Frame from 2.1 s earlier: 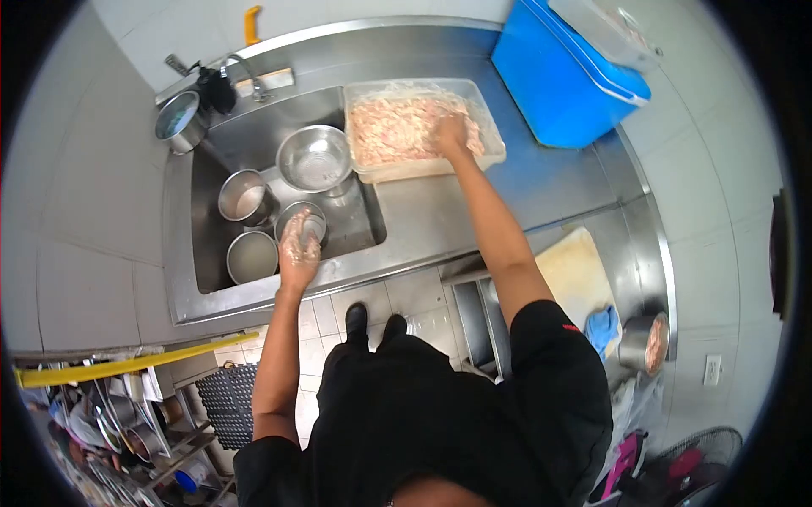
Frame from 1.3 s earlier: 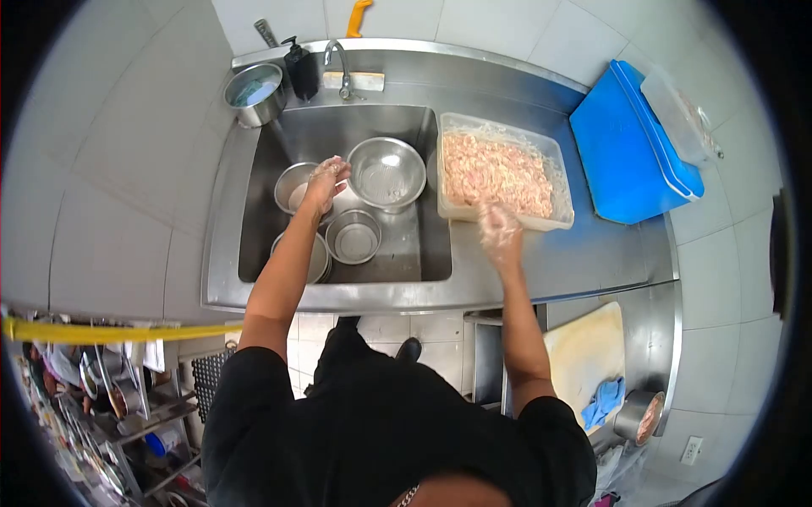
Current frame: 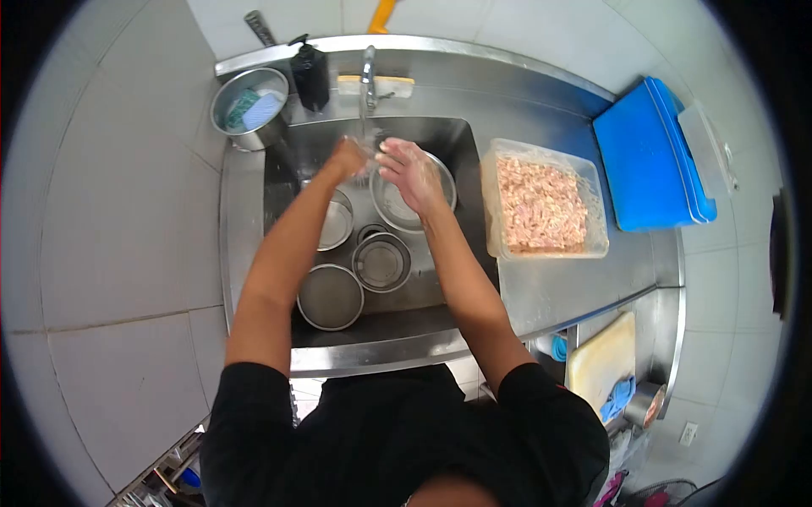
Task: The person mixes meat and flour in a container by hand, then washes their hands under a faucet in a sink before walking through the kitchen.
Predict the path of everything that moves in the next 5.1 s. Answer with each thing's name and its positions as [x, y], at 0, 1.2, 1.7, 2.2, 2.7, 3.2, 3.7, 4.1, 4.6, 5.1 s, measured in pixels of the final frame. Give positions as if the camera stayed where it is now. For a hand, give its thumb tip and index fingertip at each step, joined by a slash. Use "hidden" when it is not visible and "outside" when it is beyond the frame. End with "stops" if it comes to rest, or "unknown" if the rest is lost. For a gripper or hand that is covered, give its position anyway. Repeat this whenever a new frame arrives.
left hand: [365, 148]/[365, 148] [375, 144]/[379, 149] [379, 154]/[377, 152] [354, 146]/[361, 140] [362, 128]/[369, 136] [342, 120]/[362, 119] [351, 140]/[368, 153] [358, 127]/[385, 134] [352, 108]/[364, 108] [365, 142]/[376, 148]
right hand: [401, 146]/[390, 145] [366, 148]/[354, 151] [357, 142]/[350, 144] [358, 125]/[352, 127] [359, 129]/[349, 132] [349, 118]/[354, 105] [362, 113]/[377, 108] [365, 128]/[365, 125] [374, 111]/[373, 113] [358, 141]/[350, 142]

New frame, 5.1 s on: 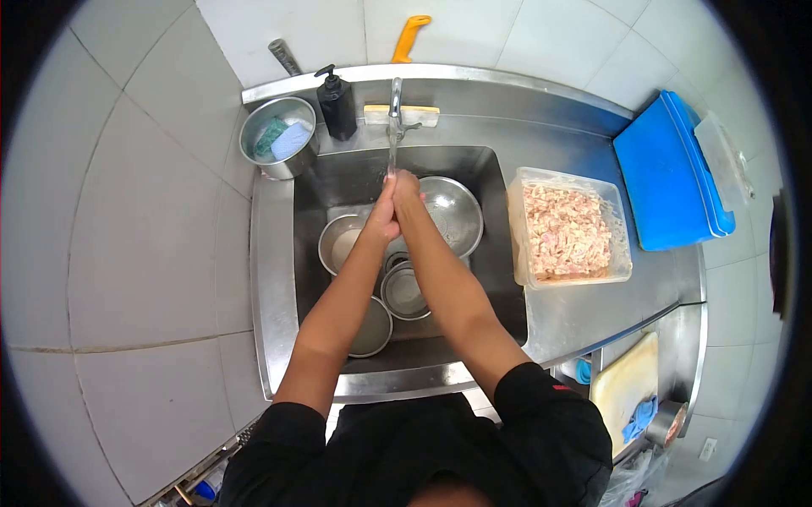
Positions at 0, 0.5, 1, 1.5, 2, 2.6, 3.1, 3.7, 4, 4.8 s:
left hand: [394, 174]/[405, 180] [391, 165]/[400, 168] [386, 190]/[394, 192] [396, 159]/[404, 168] [390, 149]/[397, 149] [389, 153]/[414, 157] [388, 162]/[393, 166] [400, 217]/[409, 238] [418, 258]/[425, 261] [513, 462]/[506, 455]
right hand: [387, 171]/[379, 173] [403, 150]/[401, 156] [395, 137]/[398, 144] [392, 166]/[381, 172] [393, 157]/[382, 157] [393, 145]/[389, 146] [385, 168]/[382, 176] [400, 169]/[423, 147] [393, 241]/[395, 243] [482, 503]/[462, 491]

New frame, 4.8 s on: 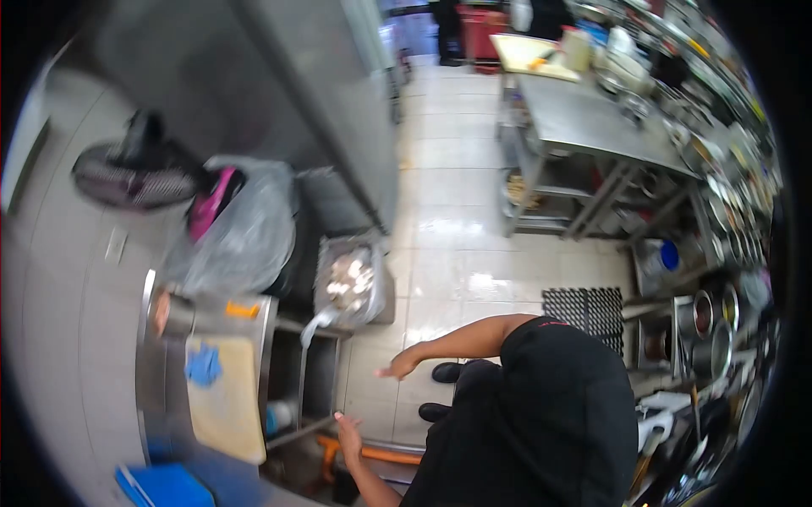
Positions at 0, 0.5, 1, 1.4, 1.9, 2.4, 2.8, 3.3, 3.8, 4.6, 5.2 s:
left hand: [344, 417]/[352, 416] [403, 313]/[399, 309] [418, 284]/[399, 273] [426, 238]/[425, 247] [434, 200]/[435, 206] [419, 227]/[423, 239] [423, 222]/[424, 234] [430, 224]/[418, 222] [425, 217]/[420, 233] [409, 239]/[412, 248] unknown
right hand: [381, 379]/[404, 383] [551, 382]/[552, 377] [537, 310]/[543, 310] [557, 290]/[544, 314] [552, 255]/[545, 267] [556, 254]/[546, 273] [554, 264]/[541, 280] [554, 277]/[546, 287] [541, 301]/[538, 304] [548, 275]/[545, 285] unknown

